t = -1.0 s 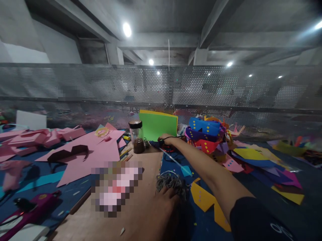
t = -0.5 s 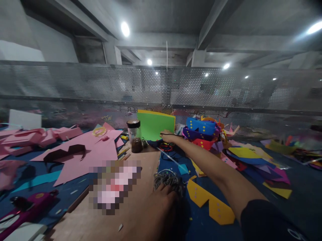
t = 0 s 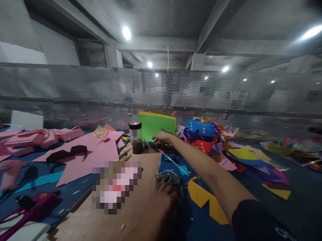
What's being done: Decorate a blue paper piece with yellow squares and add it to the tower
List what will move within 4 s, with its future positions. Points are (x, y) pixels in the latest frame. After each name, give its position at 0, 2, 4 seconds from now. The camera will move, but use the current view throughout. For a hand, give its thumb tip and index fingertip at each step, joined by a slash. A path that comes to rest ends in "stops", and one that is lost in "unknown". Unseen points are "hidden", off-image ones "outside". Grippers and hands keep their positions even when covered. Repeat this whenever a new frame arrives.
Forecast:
blue paper piece with yellow squares: (201, 129) (201, 129) (185, 137)
left hand: (173, 202)/(180, 204) (173, 202)/(180, 204) (186, 148)/(181, 131)
right hand: (150, 139)/(151, 138) (144, 156)/(146, 153) (195, 146)/(188, 137)

